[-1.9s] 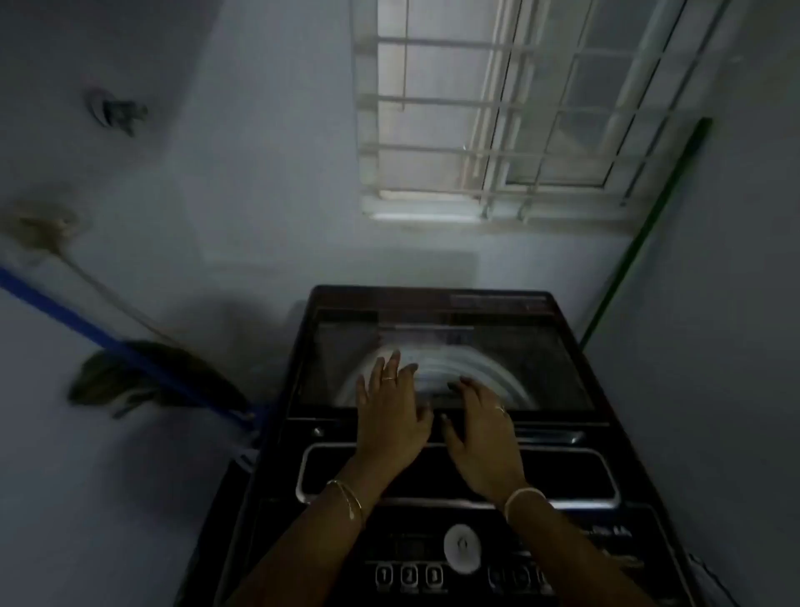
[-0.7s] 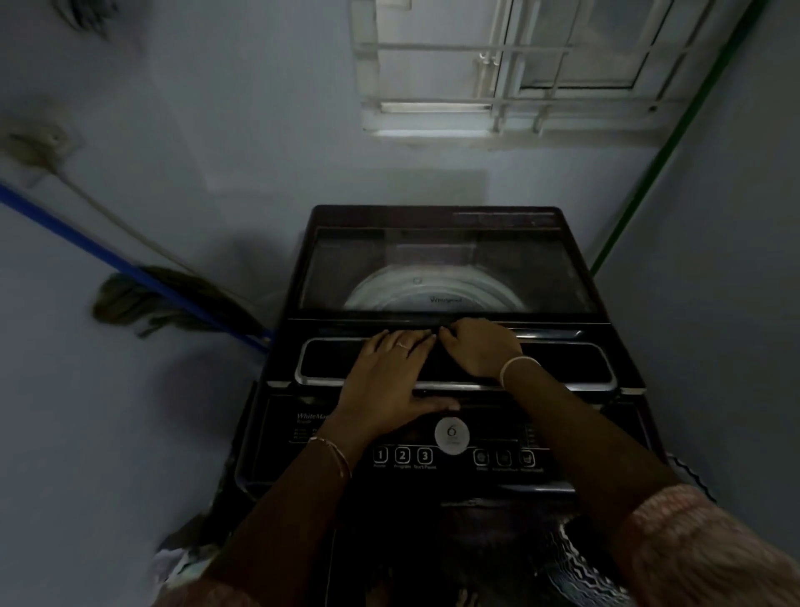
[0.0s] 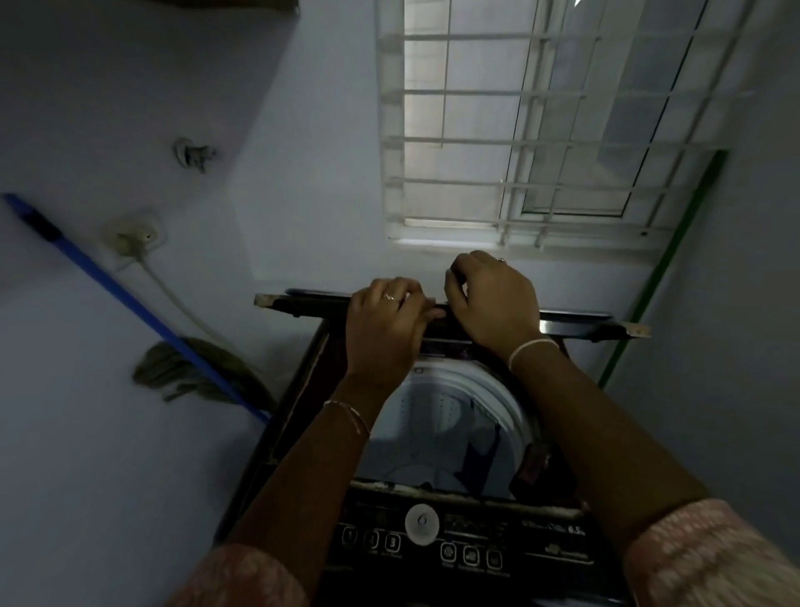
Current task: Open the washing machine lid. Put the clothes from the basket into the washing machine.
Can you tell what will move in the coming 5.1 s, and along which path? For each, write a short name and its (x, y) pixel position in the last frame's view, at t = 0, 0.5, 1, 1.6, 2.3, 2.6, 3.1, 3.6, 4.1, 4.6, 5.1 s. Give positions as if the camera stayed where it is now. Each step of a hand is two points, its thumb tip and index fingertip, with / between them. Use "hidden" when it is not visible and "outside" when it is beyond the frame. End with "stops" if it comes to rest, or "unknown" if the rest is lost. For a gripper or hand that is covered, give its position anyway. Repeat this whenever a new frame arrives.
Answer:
glass washing machine lid with black frame: (450, 319) (450, 269) (444, 228) (438, 216) (436, 216) (440, 216) (476, 265) stops
left hand: (435, 302)/(420, 305) (442, 213)/(428, 214) (445, 201)/(435, 165) (440, 212)/(436, 163) (440, 215)/(432, 168) (439, 227)/(431, 182) (469, 330)/(454, 283) (541, 468)/(534, 424) outside/(687, 566) outside outside
right hand: (453, 271)/(460, 283) (466, 287)/(470, 214) (454, 233)/(467, 181) (447, 212)/(464, 165) (448, 218)/(463, 168) (454, 230)/(461, 178) (483, 338)/(485, 287) (548, 486)/(551, 432) outside/(698, 570) outside outside

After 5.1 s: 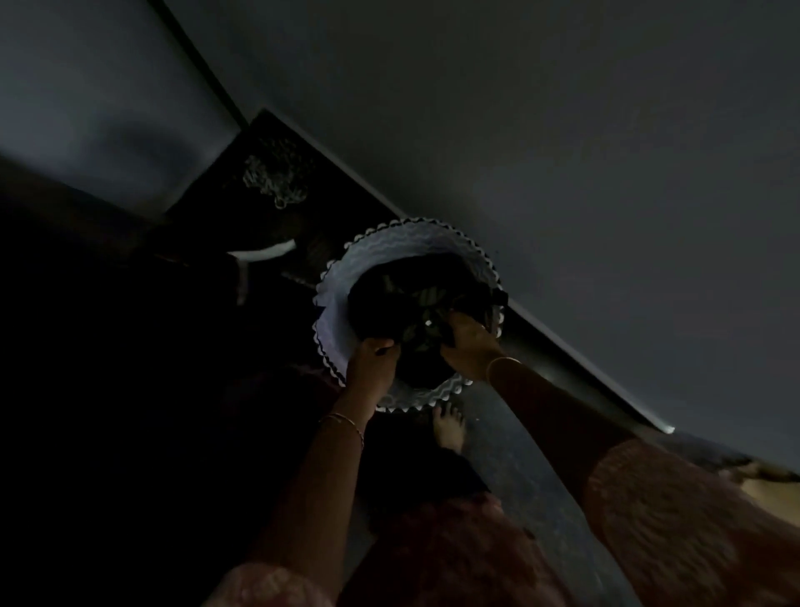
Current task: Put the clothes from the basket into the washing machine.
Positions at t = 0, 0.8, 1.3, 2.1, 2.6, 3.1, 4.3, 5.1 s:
olive green garment: (420, 319) (417, 343) (403, 325) (421, 356) (412, 319) hidden outside outside
left hand: (395, 357)/(390, 360) (400, 343)/(406, 343) (392, 314)/(411, 317) (372, 386)/(391, 364) unknown
right hand: (439, 342)/(443, 316) (428, 328)/(431, 318) (407, 349)/(405, 352) (472, 297)/(451, 250) (367, 522)/(379, 373) unknown

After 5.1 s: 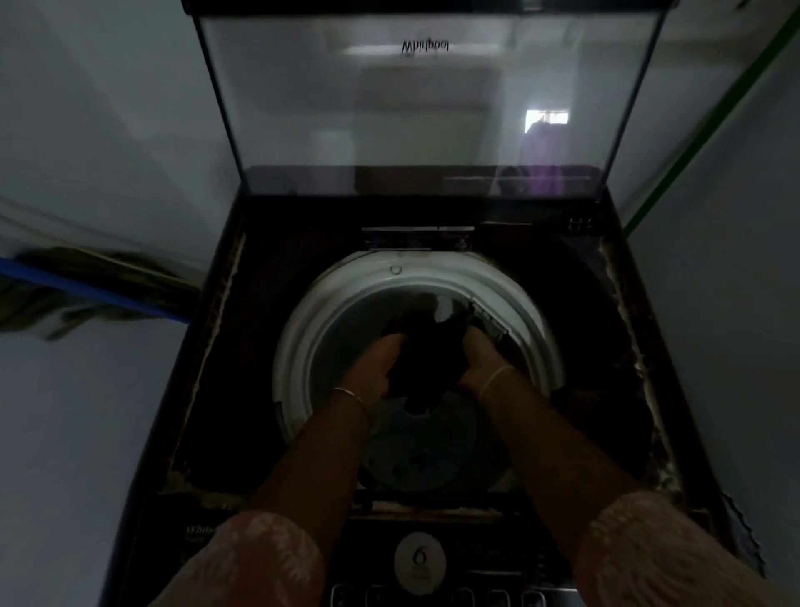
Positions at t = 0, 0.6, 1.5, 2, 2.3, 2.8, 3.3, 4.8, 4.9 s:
olive green garment: (431, 357) (461, 393) hidden hidden hidden hidden hidden hidden hidden
black garment: (610, 530) (610, 530) (610, 530) (610, 530) (592, 523) (596, 534) (636, 536) outside outside
left hand: (414, 340)/(431, 343) (444, 308)/(457, 309) outside (639, 534)/(636, 542) (613, 547)/(607, 547) (630, 526)/(608, 524) (682, 534)/(676, 549) outside outside
right hand: (455, 325)/(436, 331) (490, 299)/(478, 297) outside (695, 566)/(683, 569) (643, 545)/(648, 534) (644, 536)/(649, 531) (688, 568)/(702, 576) outside outside

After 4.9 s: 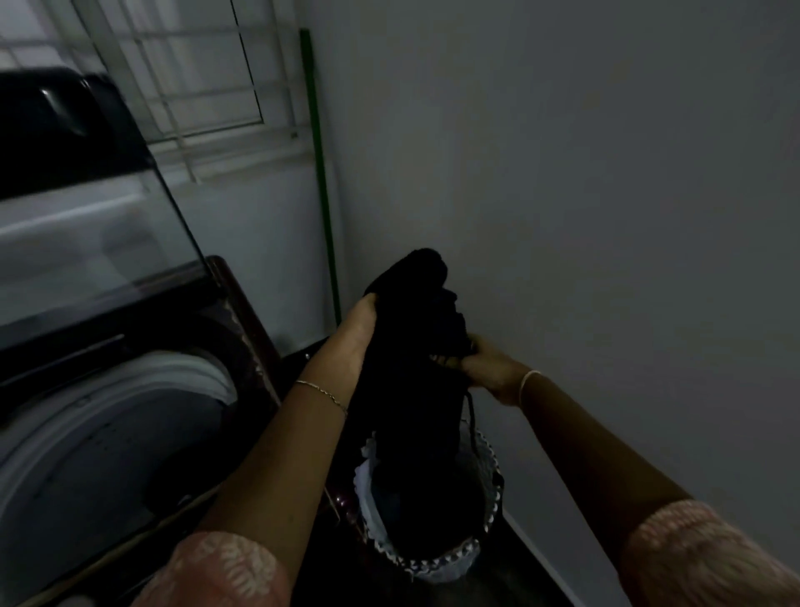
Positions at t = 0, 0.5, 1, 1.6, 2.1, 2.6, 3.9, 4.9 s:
black garment: (410, 363) (421, 336) (429, 312) (453, 331) (462, 299) (412, 286) (431, 238) (414, 249)
left hand: (388, 297)/(397, 305) (393, 274)/(349, 270) (398, 233)/(399, 248) (476, 313)/(439, 243) (494, 330)/(438, 270) (418, 257)/(409, 256) (344, 239)/(352, 254) (389, 229)/(422, 245)
right hand: (433, 360)/(430, 343) (438, 277)/(441, 268) (415, 203)/(445, 207) (455, 208)/(450, 219) (443, 147)/(435, 176) (430, 172)/(442, 175) (462, 226)/(431, 232) (418, 267)/(428, 265)

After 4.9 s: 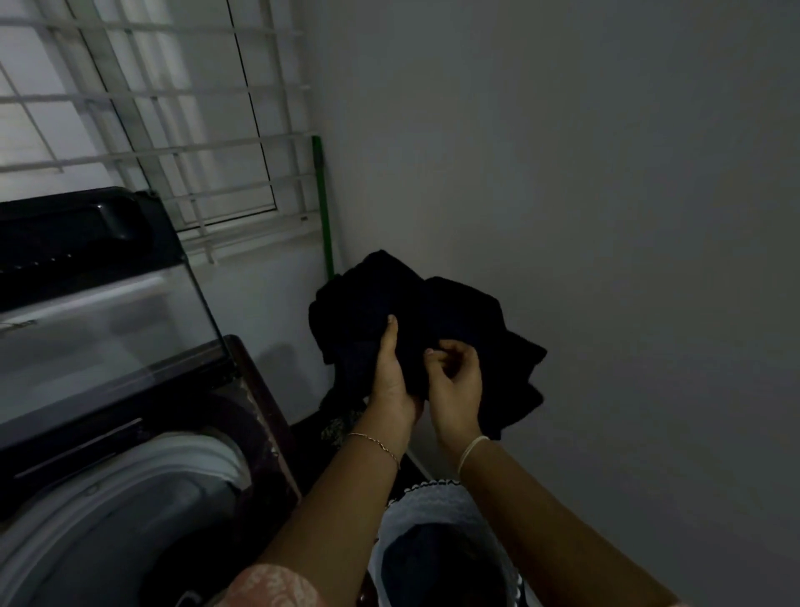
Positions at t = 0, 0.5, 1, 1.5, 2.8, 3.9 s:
black garment: (422, 332) (426, 330) (395, 331) (288, 342) (99, 605) (171, 576)
left hand: (400, 316)/(429, 326) (422, 323)/(443, 336) (343, 339)/(386, 371) (195, 343)/(267, 335) (24, 593)/(35, 597) (157, 469)/(182, 454)
right hand: (428, 349)/(436, 346) (449, 325)/(434, 330) (430, 329)/(404, 327) (331, 331)/(301, 335) (102, 549)/(136, 552) (211, 439)/(196, 443)

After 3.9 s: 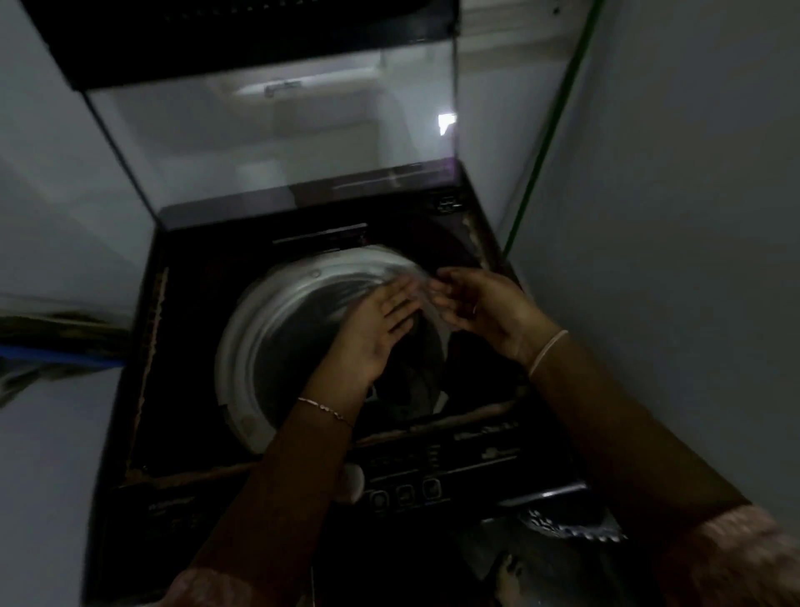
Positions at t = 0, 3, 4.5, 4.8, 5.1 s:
blue striped shirt: hidden (531, 453) (726, 429) (772, 385) (763, 351)
left hand: (397, 284)/(416, 277) (525, 447)/(503, 448) (768, 395)/(788, 392) (739, 360)/(787, 334) (694, 417)/(664, 352)
right hand: (452, 274)/(437, 272) (564, 476)/(567, 474) (689, 393)/(686, 394) (752, 341)/(722, 348) outside/(761, 317)

